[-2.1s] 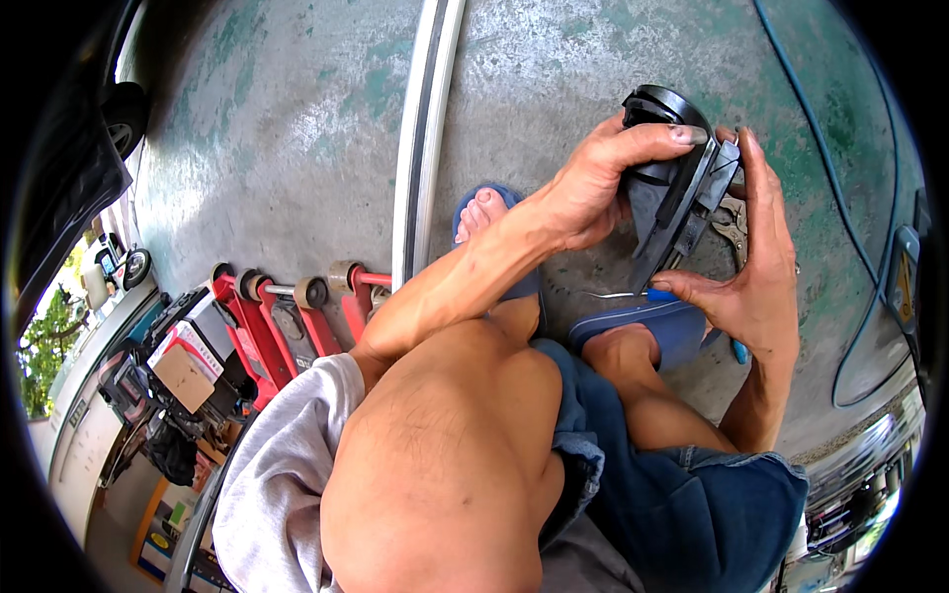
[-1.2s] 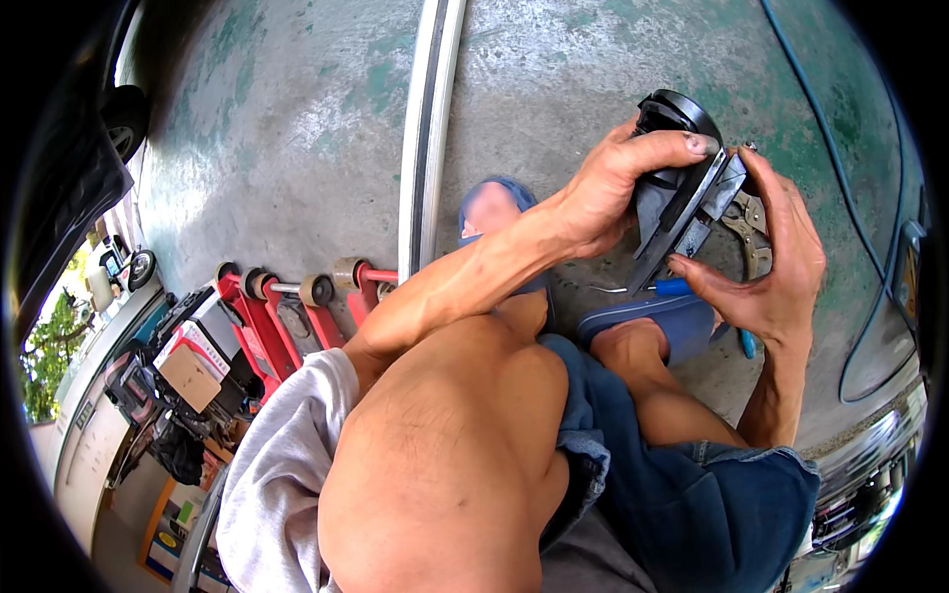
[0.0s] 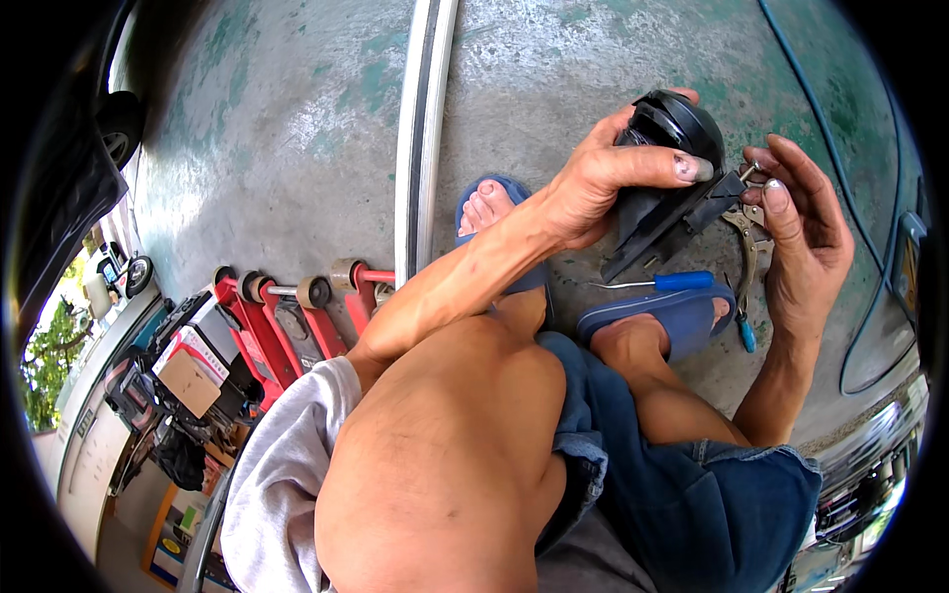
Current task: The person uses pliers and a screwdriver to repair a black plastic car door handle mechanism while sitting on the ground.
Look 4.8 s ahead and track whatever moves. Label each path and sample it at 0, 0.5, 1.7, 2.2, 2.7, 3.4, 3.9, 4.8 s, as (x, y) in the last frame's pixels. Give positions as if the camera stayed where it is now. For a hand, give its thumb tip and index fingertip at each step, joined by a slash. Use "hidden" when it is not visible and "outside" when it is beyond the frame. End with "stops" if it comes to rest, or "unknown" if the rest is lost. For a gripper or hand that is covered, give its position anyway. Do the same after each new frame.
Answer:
black plastic handle mechanism: (672, 181) (673, 184) (650, 165) (671, 186) (680, 193) (668, 195) (681, 202) (652, 172)
blue-handled forked pry tool: (660, 282) (660, 282) (647, 256) (892, 221) (883, 217) (793, 208) (880, 221) (739, 237)
left hand: (687, 164)/(692, 107) (682, 169)/(685, 105) (648, 159)/(659, 92) (660, 170)/(669, 94) (671, 189)/(682, 103) (671, 211)/(684, 111) (677, 229)/(693, 122) (629, 107)/(675, 133)
right hand: (766, 185)/(772, 141) (755, 194)/(766, 157) (673, 271)/(669, 256) unknown

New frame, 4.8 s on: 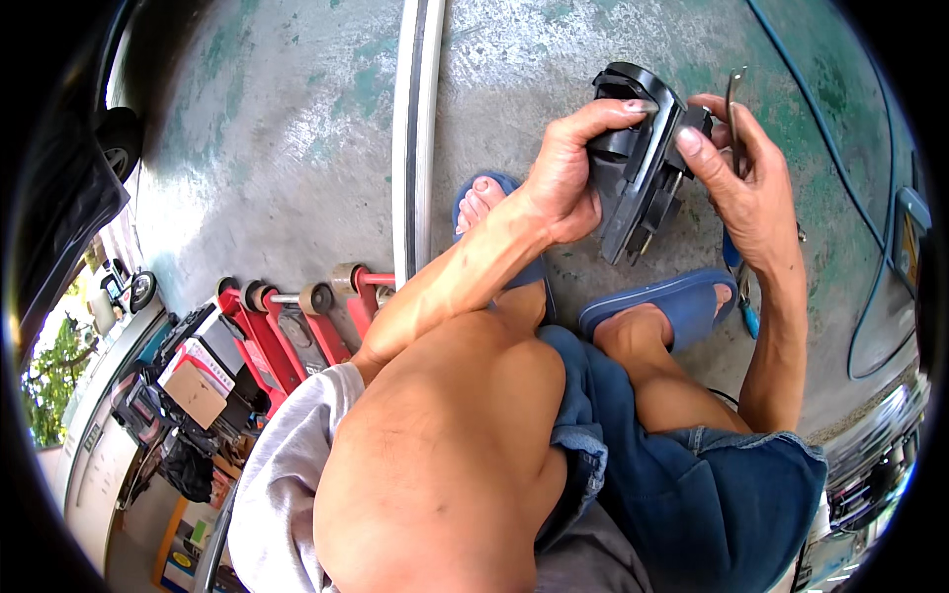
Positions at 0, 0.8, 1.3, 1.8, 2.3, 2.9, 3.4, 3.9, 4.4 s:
black plastic handle mechanism: (641, 156) (697, 158) (710, 168) (708, 175) (701, 176) (691, 172) (692, 178) (695, 186) (694, 190)
blue-handled forked pry tool: (733, 215) (752, 212) (758, 227) (739, 249) (738, 240) (743, 233) (759, 190) (763, 205) (766, 202)
left hand: (613, 93)/(662, 117) (677, 150)/(671, 94) (685, 179)/(672, 90) (676, 243)/(663, 70) (680, 222)/(662, 77) (678, 198)/(653, 87) (688, 236)/(655, 104) (690, 246)/(665, 135) (688, 246)/(670, 137)
right hand: (684, 132)/(696, 111) (742, 140)/(745, 123) (767, 165)/(765, 138) (765, 199)/(774, 153) (759, 184)/(757, 148) (743, 175)/(742, 143) (720, 180)/(725, 112) (717, 187)/(723, 141) (714, 180)/(723, 143)

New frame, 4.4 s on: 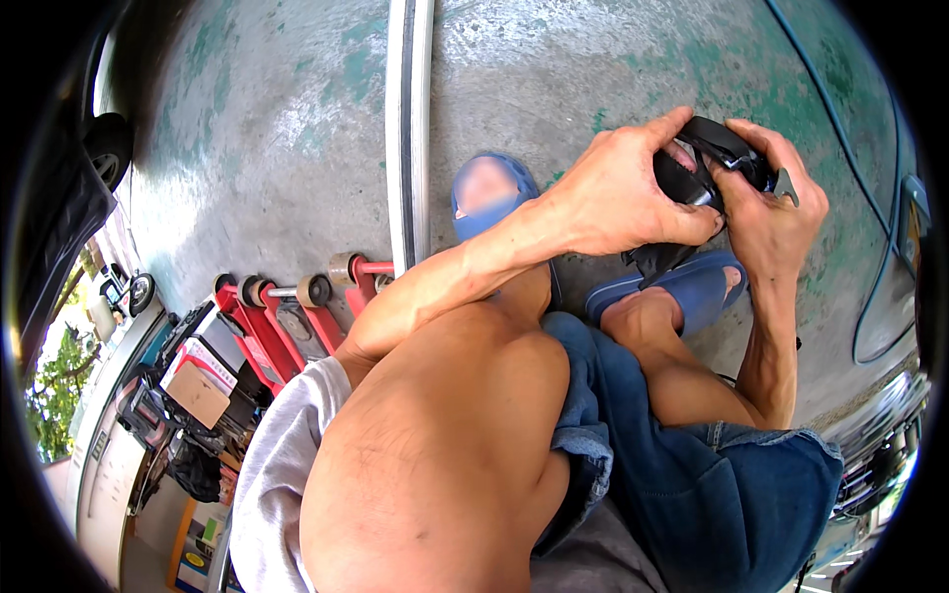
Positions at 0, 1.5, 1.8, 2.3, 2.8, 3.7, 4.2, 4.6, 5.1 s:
black plastic handle mechanism: (707, 170) (660, 139) (656, 136) (644, 135) (640, 140) (627, 143) (633, 144) (632, 147) (622, 157)
blue-handled forked pry tool: (781, 185) (750, 209) (747, 210) (740, 208) (739, 207) (711, 205) (707, 212) (707, 221) (704, 232)
left hand: (703, 230)/(679, 115) (619, 108)/(667, 79) (586, 75)/(661, 71) (535, 28)/(648, 48) (567, 38)/(653, 64) (568, 44)/(622, 43) (566, 47)/(624, 48) (561, 48)/(620, 51) (536, 49)/(606, 52)
right hand: (727, 160)/(737, 122) (677, 258)/(734, 97) (663, 257)/(730, 94) (651, 244)/(720, 93) (647, 234)/(714, 101) (621, 239)/(698, 96) (618, 243)/(703, 95) (618, 242)/(704, 99) (603, 250)/(704, 112)

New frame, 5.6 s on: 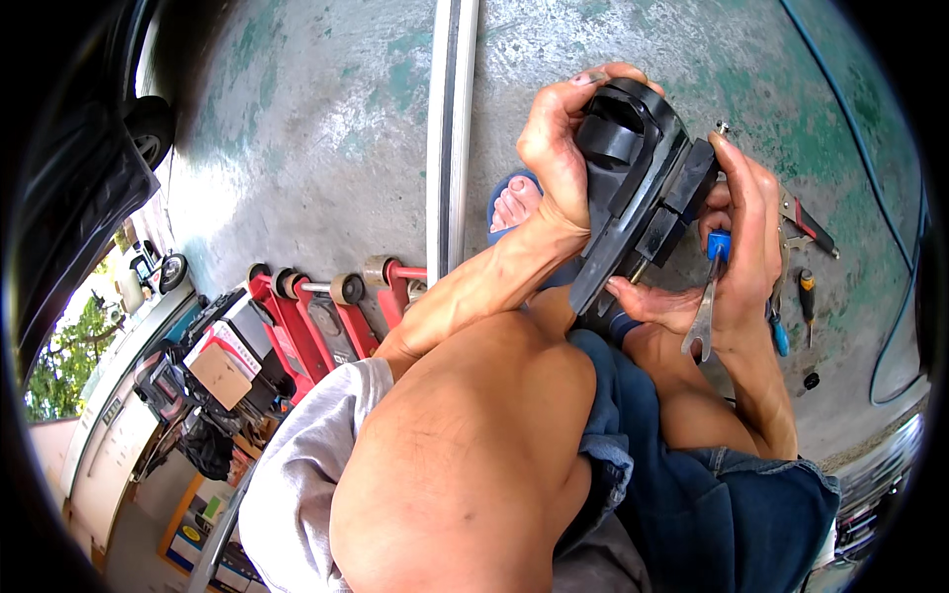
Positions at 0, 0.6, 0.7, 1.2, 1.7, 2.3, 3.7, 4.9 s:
black plastic handle mechanism: (638, 181) (663, 168) (664, 171) (680, 163) (681, 163) (660, 157) (619, 122) (615, 81)
blue-handled forked pry tool: (718, 255) (720, 260) (715, 258) (713, 257) (697, 260) (680, 244) (670, 230) (670, 230)
left hand: (561, 74)/(634, 80) (622, 82)/(677, 99) (631, 87)/(684, 111) (655, 99)/(710, 143) (662, 98)/(689, 121) (673, 105)/(684, 119) (654, 95)/(634, 94) (656, 81)/(605, 47)
right hand: (614, 269)/(726, 132) (635, 254)/(737, 150) (637, 247)/(736, 149) (649, 232)/(751, 150) (655, 229)/(733, 153) (647, 228)/(711, 147) (770, 231)/(801, 189) (801, 235)/(816, 231)

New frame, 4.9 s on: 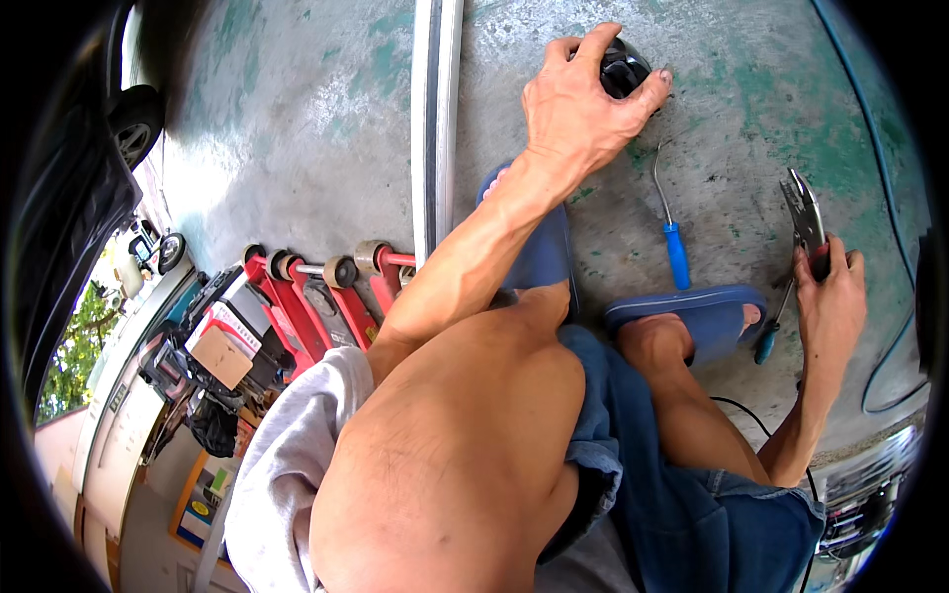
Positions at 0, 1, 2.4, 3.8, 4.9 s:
black plastic handle mechanism: (620, 71) (610, 75) (634, 63) (667, 92) (682, 101)
locking pliers with red and black grip: (810, 234) (780, 250) (838, 239) (722, 197) (720, 196)
left hand: (667, 77)/(611, 32) (640, 92)/(595, 36) (660, 65)/(626, 32) (692, 101)/(663, 60) (707, 113)/(676, 66)
right hand: (809, 254)/(825, 253) (750, 282)/(756, 214) (867, 295)/(815, 182) (722, 250)/(715, 231) (719, 249)/(712, 229)

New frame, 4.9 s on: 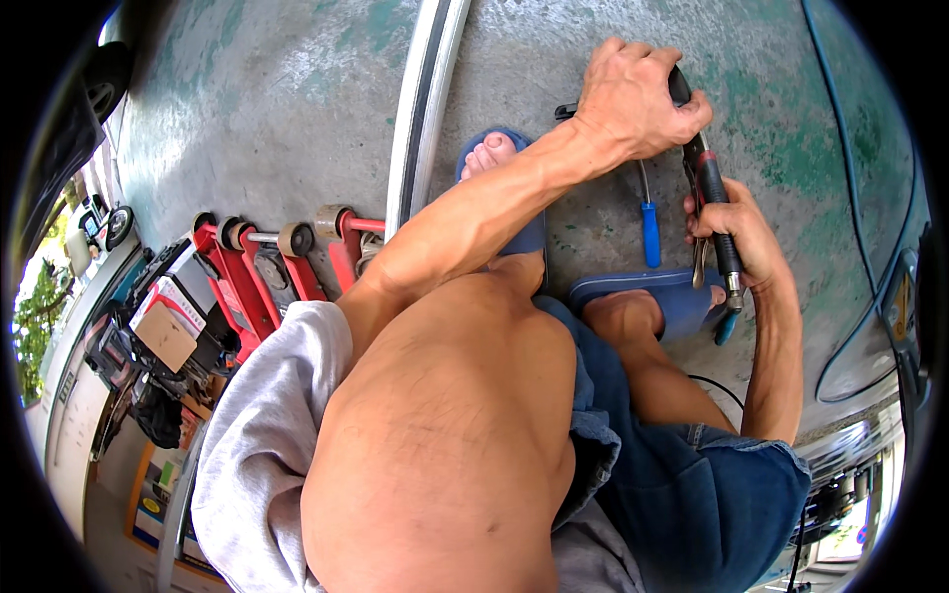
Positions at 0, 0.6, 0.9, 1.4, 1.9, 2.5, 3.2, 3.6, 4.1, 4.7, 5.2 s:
black plastic handle mechanism: (675, 89) (645, 67) (640, 64) (645, 73) (651, 83) (644, 86) (640, 85) (636, 82) (630, 78) (640, 82) (633, 84)
locking pliers with red and black grip: (704, 175) (703, 178) (694, 179) (698, 177) (684, 167) (677, 162) (662, 154) (658, 149) (658, 148) (656, 132) (662, 134)
left hand: (698, 102)/(673, 59) (654, 86)/(641, 8) (640, 91)/outside unknown
right hand: (699, 224)/(691, 207) (697, 247)/(738, 153) (683, 249)/(743, 150) (686, 248)/(743, 152) (677, 230)/(720, 149) (659, 213)/(704, 149) (652, 211)/(699, 146) (653, 213)/(700, 138) (652, 206)/(698, 140) (653, 183)/(667, 149) (667, 182)/(695, 133)

